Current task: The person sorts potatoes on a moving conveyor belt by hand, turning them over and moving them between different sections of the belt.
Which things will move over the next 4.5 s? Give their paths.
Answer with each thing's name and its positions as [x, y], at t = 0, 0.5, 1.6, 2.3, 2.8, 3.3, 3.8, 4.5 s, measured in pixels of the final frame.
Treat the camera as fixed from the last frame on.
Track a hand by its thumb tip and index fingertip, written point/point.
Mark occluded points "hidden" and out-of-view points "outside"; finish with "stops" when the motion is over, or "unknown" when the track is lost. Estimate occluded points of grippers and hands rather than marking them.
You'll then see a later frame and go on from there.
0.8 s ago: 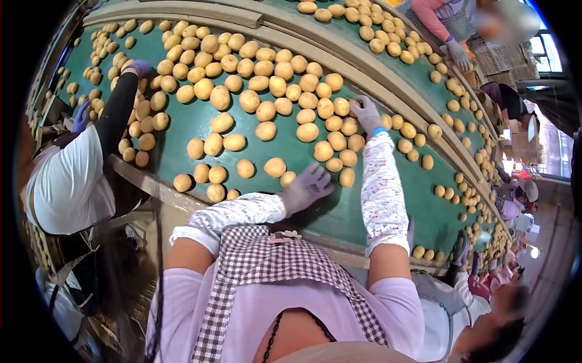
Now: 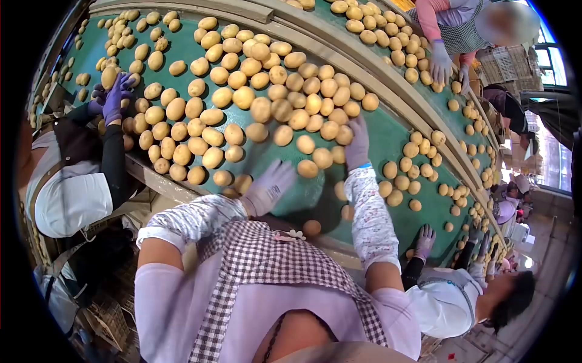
bunch of yellow potatoes: [309, 107] [219, 78] hidden hidden hidden hidden hidden hidden
round yellow potato: hidden hidden hidden hidden hidden [133, 120] [150, 103] [150, 104]
left hand: [280, 189]/[292, 174] [209, 118]/[220, 105] [185, 151]/[187, 136] [166, 151]/[174, 141] [138, 118]/[143, 102] [116, 84]/[116, 72] [124, 117]/[130, 107] [106, 58]/[115, 47]
right hand: [351, 122]/[349, 111] [239, 88]/[248, 75] [211, 77]/[215, 69] [237, 13]/[237, 15] [189, 54]/[211, 46] [182, 49]/[194, 40] [165, 63]/[180, 49] [164, 50]/[177, 41]

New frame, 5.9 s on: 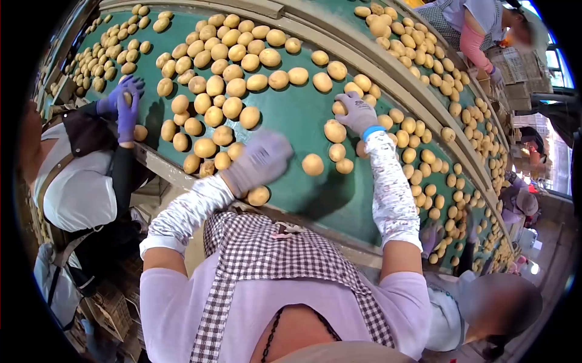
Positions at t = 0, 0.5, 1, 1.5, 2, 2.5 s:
yellow potato: [340, 108] [332, 125] [298, 160] hidden hidden hidden
small yellow potato: hidden hidden hidden [181, 99] [178, 78] [173, 78]
left hand: [284, 161]/[282, 156] [237, 185]/[242, 166] [193, 108]/[189, 105] [206, 96]/[212, 91] [173, 107]/[179, 91] [143, 108]/[150, 93]
right hand: [335, 116]/[339, 99] [328, 134]/[341, 122] [289, 165]/[302, 154] [262, 65]/[275, 51] [257, 41]/[278, 36] [200, 27]/[214, 23]

